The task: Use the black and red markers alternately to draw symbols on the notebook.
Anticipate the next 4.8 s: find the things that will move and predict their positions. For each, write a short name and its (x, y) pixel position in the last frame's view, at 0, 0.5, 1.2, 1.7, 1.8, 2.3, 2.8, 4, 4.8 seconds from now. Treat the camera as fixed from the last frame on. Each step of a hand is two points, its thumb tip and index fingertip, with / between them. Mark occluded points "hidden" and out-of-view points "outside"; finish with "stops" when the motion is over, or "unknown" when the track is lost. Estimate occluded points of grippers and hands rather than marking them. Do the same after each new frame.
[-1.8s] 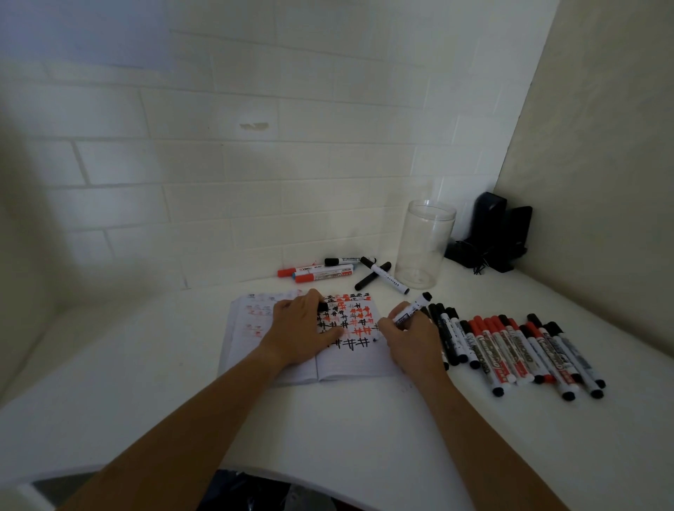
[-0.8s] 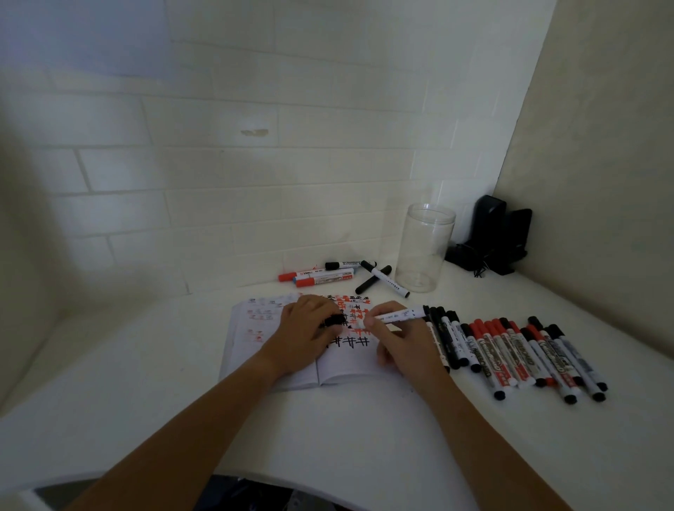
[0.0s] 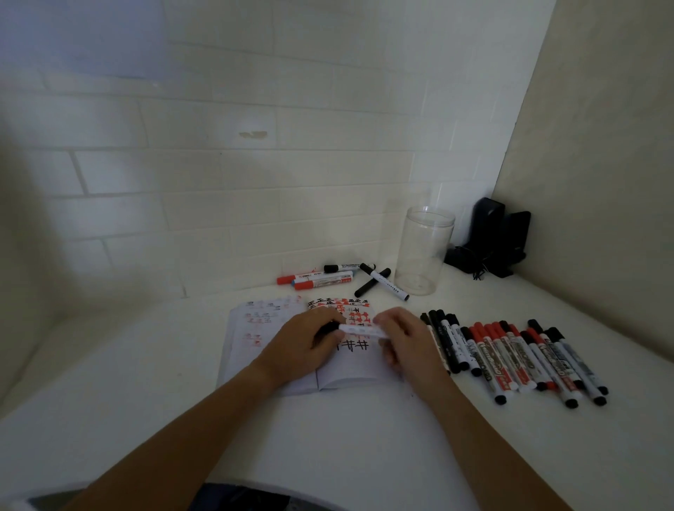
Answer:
white marker with black cap: (358, 330) (345, 338) (352, 330) (526, 377) (597, 409) outside outside hidden hidden
white printed marker with black cap: (385, 281) (385, 281) (385, 281) (385, 281) (385, 281) (385, 281) (385, 281) (385, 281) (349, 310)
left hand: (345, 329)/(347, 326) (347, 338)/(344, 338) (325, 329)/(337, 303) (476, 364)/(487, 358) (531, 395)/(552, 393) outside outside (310, 317)/(320, 314) (326, 308)/(327, 300)
right hand: (380, 316)/(372, 326) (351, 337)/(351, 347) (361, 338)/(362, 334) (529, 390)/(535, 392) (593, 421)/(603, 410) outside outside (379, 317)/(376, 306) (374, 316)/(367, 317)

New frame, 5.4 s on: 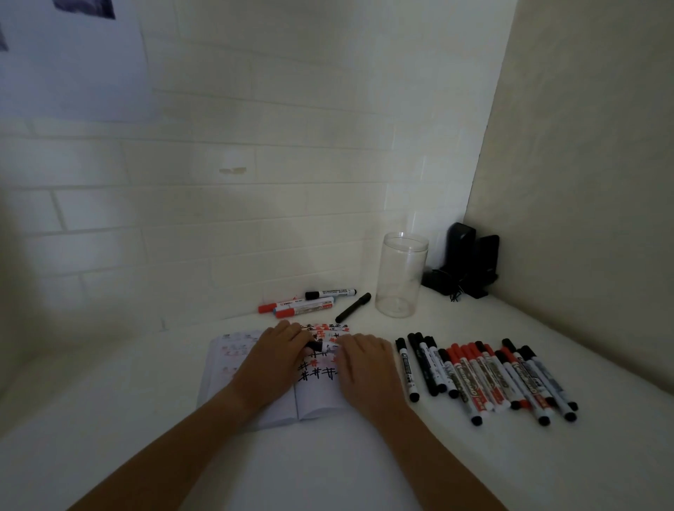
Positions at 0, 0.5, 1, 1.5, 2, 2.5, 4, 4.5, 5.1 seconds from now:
white printed marker with black cap: (337, 346) (333, 353) (359, 347) (384, 335) (388, 340) (389, 340) (366, 354) (351, 355) (326, 360)
left hand: (310, 344)/(310, 344) (312, 343)/(311, 349) (309, 361)/(304, 356) (310, 361)/(302, 354) (310, 361)/(300, 355) (311, 362)/(302, 354) (313, 347)/(321, 348) (322, 358)/(329, 352) (321, 364)/(324, 352)
right hand: (342, 348)/(337, 346) (327, 355)/(336, 358) (372, 339)/(355, 325) (370, 340)/(363, 348) (364, 347)/(371, 365) (369, 351)/(374, 364) (345, 340)/(338, 345) (329, 354)/(334, 354) (343, 346)/(340, 365)

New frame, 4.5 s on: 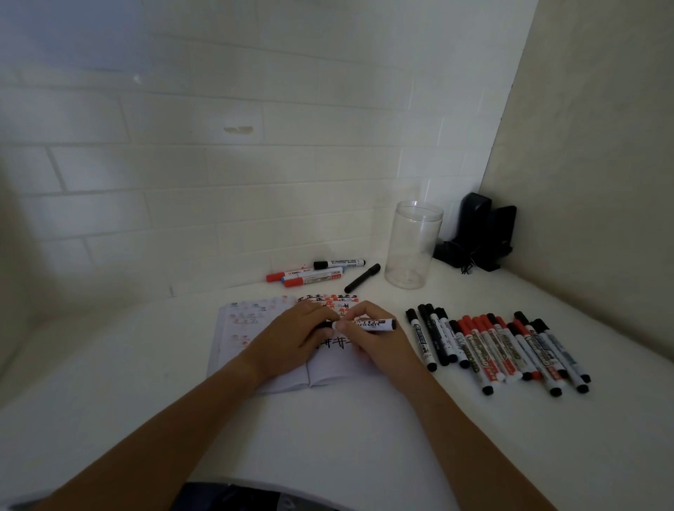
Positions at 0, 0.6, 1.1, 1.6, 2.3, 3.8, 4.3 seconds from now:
white printed marker with black cap: (361, 325) (335, 329) (337, 328) (342, 317) (602, 391) hidden hidden
left hand: (333, 326)/(340, 321) (331, 332)/(334, 320) (332, 328)/(330, 325) (314, 322)/(315, 305) (548, 397)/(566, 394) (632, 435)/(662, 437) (343, 320)/(355, 310)
right hand: (339, 322)/(345, 323) (353, 315)/(350, 334) (343, 324)/(340, 326) (354, 324)/(356, 316) (612, 414)/(620, 415) outside (396, 319)/(396, 321)

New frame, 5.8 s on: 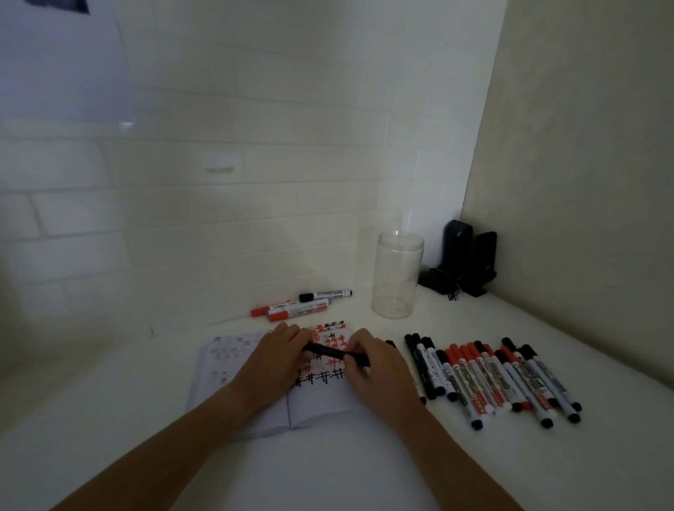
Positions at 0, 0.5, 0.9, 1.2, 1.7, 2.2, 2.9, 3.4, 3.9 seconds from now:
all-black marker: (337, 353) (323, 366) (339, 351) (347, 335) (352, 363) (340, 365) (340, 367) (338, 368) (358, 351)
white marker with red cap: (351, 317) (340, 341) (349, 359) (339, 371) hidden hidden hidden hidden hidden
left hand: (315, 347)/(312, 344) (318, 359)/(319, 367) (309, 345)/(309, 355) (305, 366)/(300, 358) (303, 365)/(302, 354) (305, 367)/(302, 353) (304, 367)/(300, 355) (302, 366)/(302, 356) (307, 368)/(300, 363)
right hand: (346, 355)/(348, 352) (322, 367)/(330, 364) (337, 348)/(344, 350) (349, 347)/(334, 329) (330, 359)/(330, 351) (309, 375)/(321, 379) (316, 378)/(326, 383) (313, 375)/(324, 382) (333, 351)/(334, 350)

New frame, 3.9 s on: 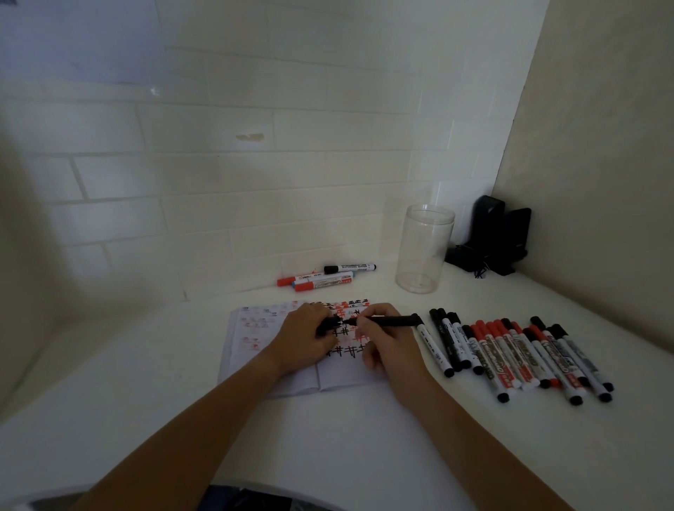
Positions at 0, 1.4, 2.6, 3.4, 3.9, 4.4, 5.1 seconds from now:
all-black marker: (384, 321) (342, 327) (519, 355) outside hidden hidden hidden
left hand: (334, 336)/(327, 332) (338, 327)/(343, 325) (465, 352)/(479, 329) outside outside (531, 368)/(533, 379) (310, 308)/(307, 292)
right hand: (360, 320)/(362, 320) (371, 318)/(366, 337) (536, 370)/(536, 361) outside outside (619, 402)/(614, 381) (360, 330)/(353, 327)

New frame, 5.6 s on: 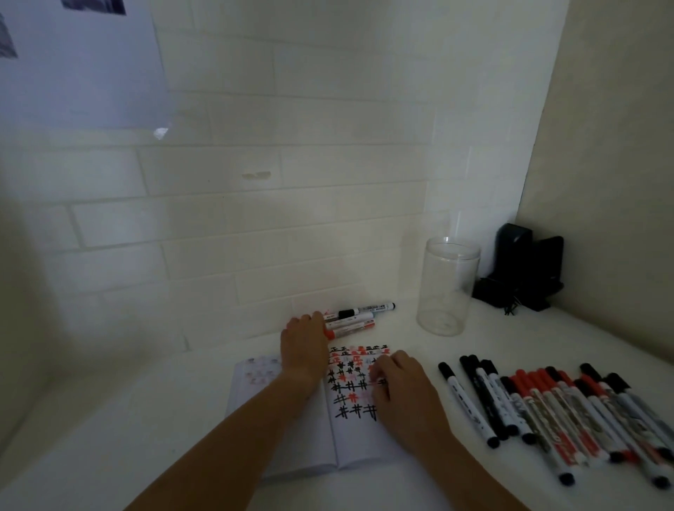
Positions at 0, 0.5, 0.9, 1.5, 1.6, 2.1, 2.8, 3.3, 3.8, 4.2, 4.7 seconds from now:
left hand: (317, 328)/(322, 323) (341, 361)/(354, 358) (350, 371)/(346, 388) (342, 371)/(341, 389) (340, 372)/(341, 389) (330, 360)/(331, 376) (335, 387)/(327, 385) (329, 388)/(328, 380) (331, 384)/(318, 381) stops
right hand: (380, 383)/(374, 381) (377, 372)/(374, 356) (358, 381)/(362, 379) (352, 383)/(374, 395) (353, 383)/(377, 398) (362, 373)/(383, 395) (364, 376)/(372, 360) (340, 477)/(338, 390) (360, 374)/(368, 373) (362, 376)/(361, 380) (356, 390)/(372, 402)

